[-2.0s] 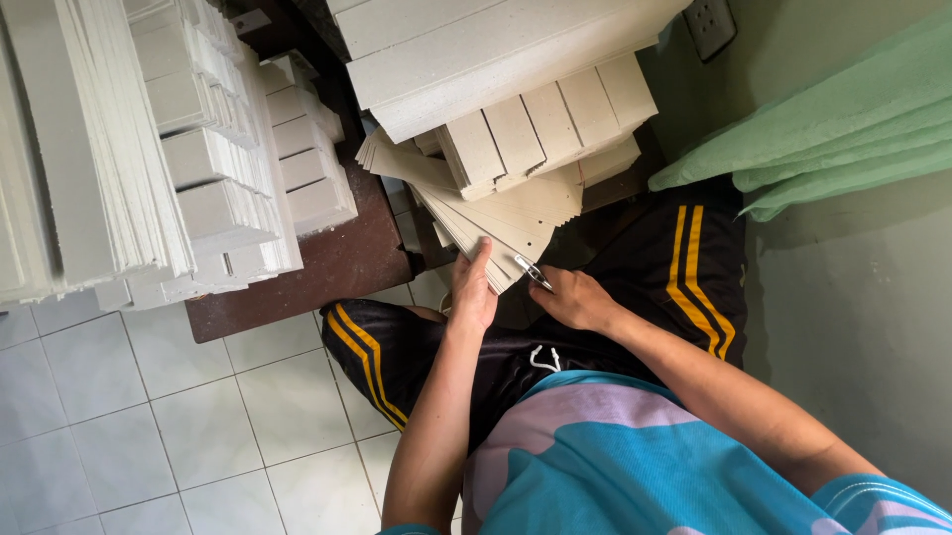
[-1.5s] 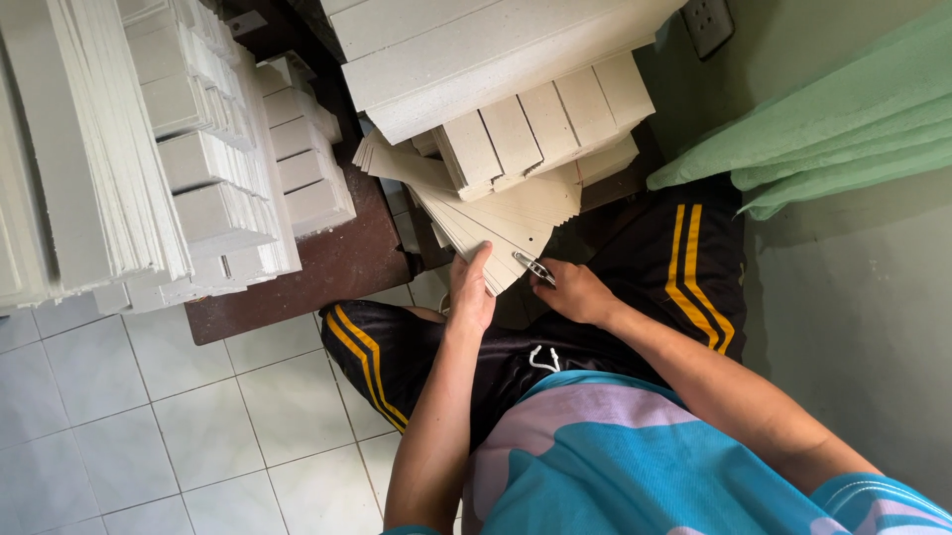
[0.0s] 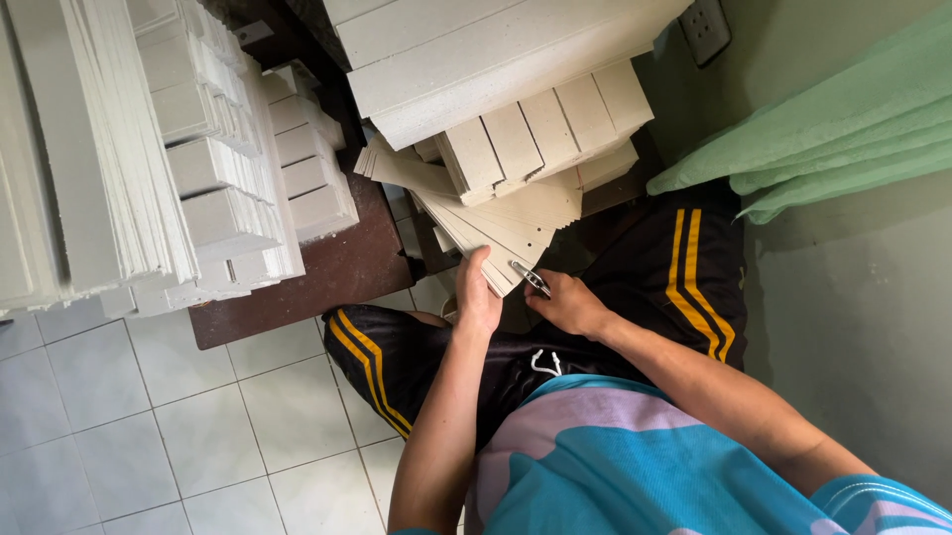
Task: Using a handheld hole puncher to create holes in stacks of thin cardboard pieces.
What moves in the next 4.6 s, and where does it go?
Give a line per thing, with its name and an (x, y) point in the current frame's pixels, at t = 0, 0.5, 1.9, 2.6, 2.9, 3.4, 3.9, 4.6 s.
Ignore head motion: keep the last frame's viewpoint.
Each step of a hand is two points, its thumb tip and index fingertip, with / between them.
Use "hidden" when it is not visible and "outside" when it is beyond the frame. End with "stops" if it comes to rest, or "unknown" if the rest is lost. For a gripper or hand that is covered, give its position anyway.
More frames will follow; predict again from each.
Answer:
right hand: (526, 301)/(529, 296) (544, 291)/(547, 270) (528, 299)/(532, 293) (548, 288)/(552, 285) (546, 291)/(554, 292) (527, 296)/(546, 302) (529, 298)/(531, 291) (534, 303)/(545, 296)

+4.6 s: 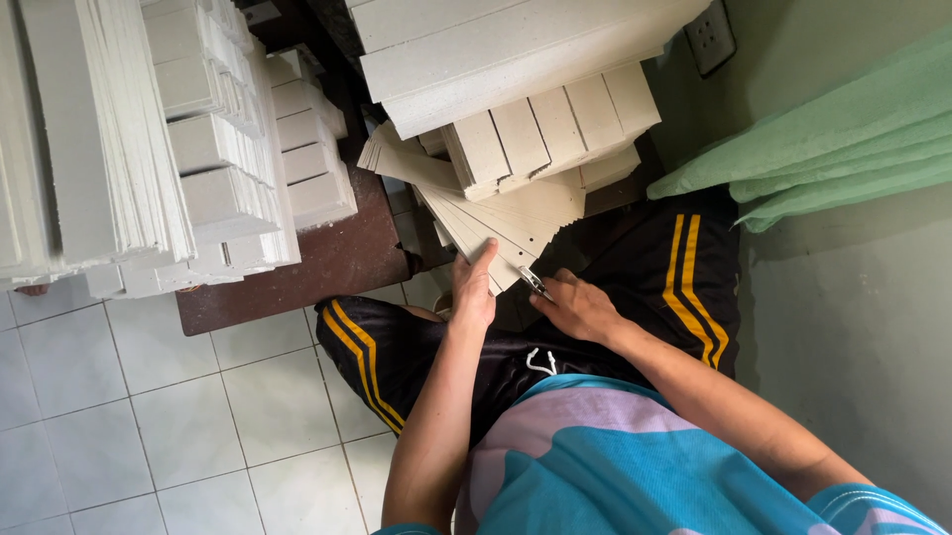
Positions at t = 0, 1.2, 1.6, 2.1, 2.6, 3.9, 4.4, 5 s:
right hand: (532, 301)/(543, 295) (542, 289)/(553, 280) (545, 292)/(544, 276) (534, 299)/(545, 306) (518, 305)/(526, 303) (536, 294)/(545, 303) (518, 305)/(528, 295) (536, 288)/(545, 276)

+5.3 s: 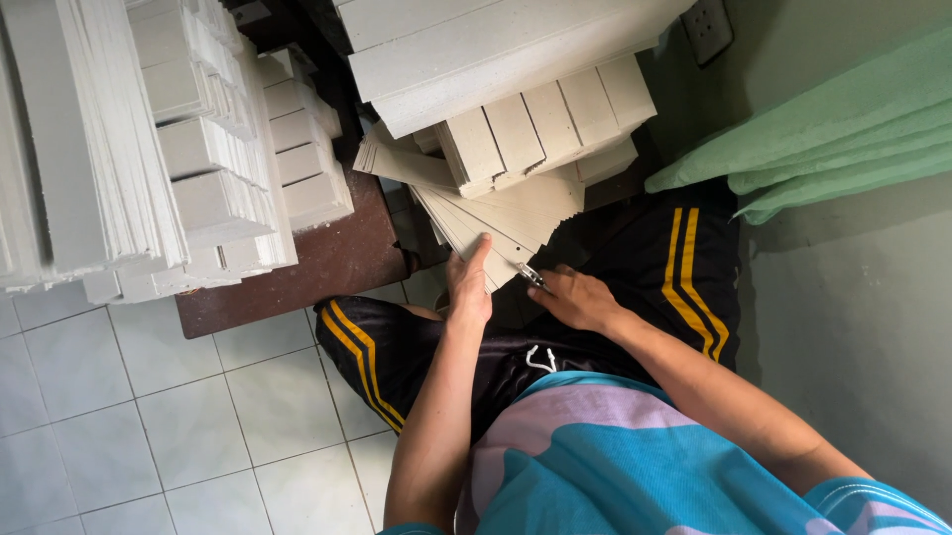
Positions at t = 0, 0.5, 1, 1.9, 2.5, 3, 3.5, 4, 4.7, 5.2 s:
left hand: (488, 239)/(478, 241) (492, 238)/(480, 238) (487, 236)/(482, 232) (489, 241)/(478, 243) (491, 239)/(480, 239) (489, 240)/(481, 235) (492, 241)/(480, 243) (492, 239)/(481, 240) (488, 236)/(482, 236) (470, 233)/(478, 229)
right hand: (531, 292)/(542, 289) (516, 302)/(521, 310) (522, 296)/(523, 290) (536, 295)/(546, 300) (514, 303)/(518, 306) (525, 297)/(528, 292) (528, 292)/(536, 303) (516, 300)/(520, 310) (533, 287)/(549, 282) (537, 290)/(551, 294)

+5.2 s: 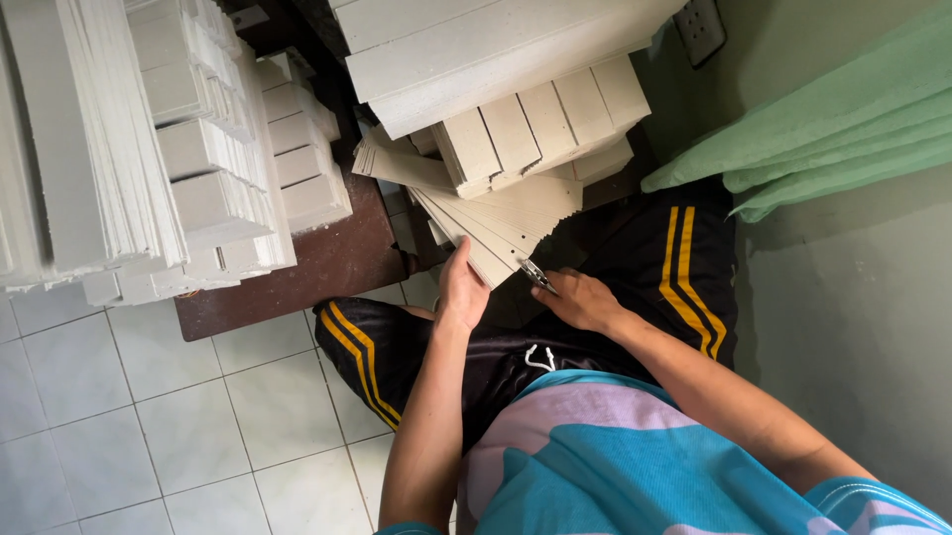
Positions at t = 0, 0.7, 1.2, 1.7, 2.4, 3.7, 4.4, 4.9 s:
metal handheld hole puncher: (538, 276) (532, 279) (522, 279) (529, 272) (526, 283) (527, 277) (516, 281) (525, 275)
left hand: (468, 232)/(476, 229) (475, 241)/(472, 241) (478, 243)/(474, 243) (486, 240)/(481, 243) (484, 239)/(476, 243) stops
right hand: (536, 289)/(549, 293) (529, 296)/(540, 304) (515, 298)/(520, 296) (524, 293)/(525, 287) (523, 299)/(534, 306) (522, 292)/(530, 300) (506, 304)/(511, 301) (519, 294)/(522, 290)

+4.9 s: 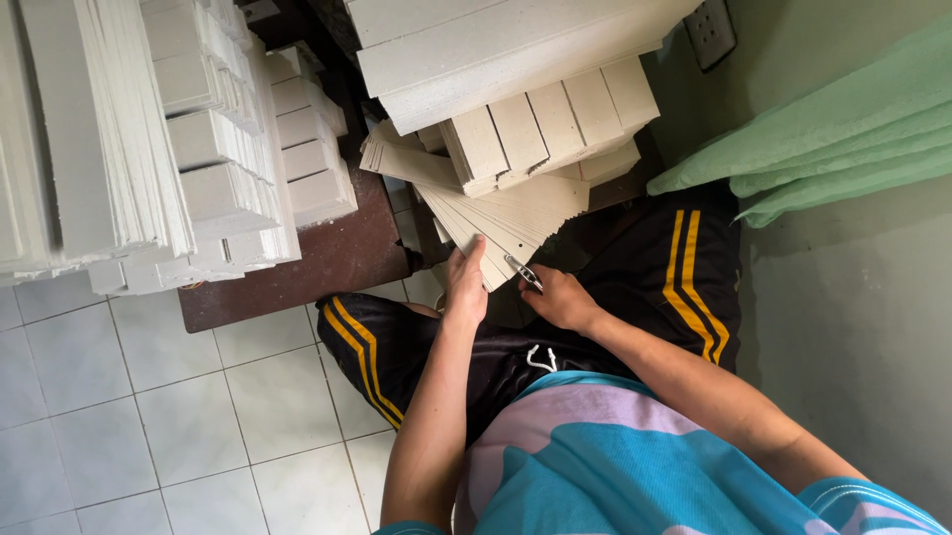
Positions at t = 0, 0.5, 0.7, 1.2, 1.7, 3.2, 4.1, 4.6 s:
right hand: (521, 294)/(525, 290) (527, 292)/(532, 295) (526, 299)/(538, 306) (513, 300)/(522, 304) (523, 293)/(527, 287) (515, 302)/(518, 298) (538, 297)/(549, 297) (521, 295)/(533, 301)

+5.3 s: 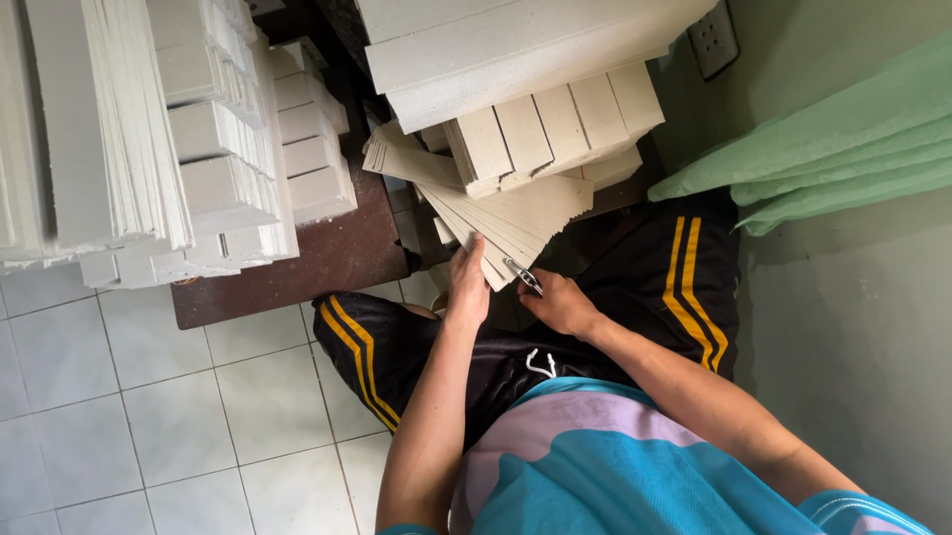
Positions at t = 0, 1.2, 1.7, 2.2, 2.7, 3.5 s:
right hand: (521, 298)/(525, 294) (525, 303)/(535, 311) (511, 303)/(520, 302) (529, 291)/(538, 290) (524, 306)/(532, 311) (513, 304)/(515, 301)

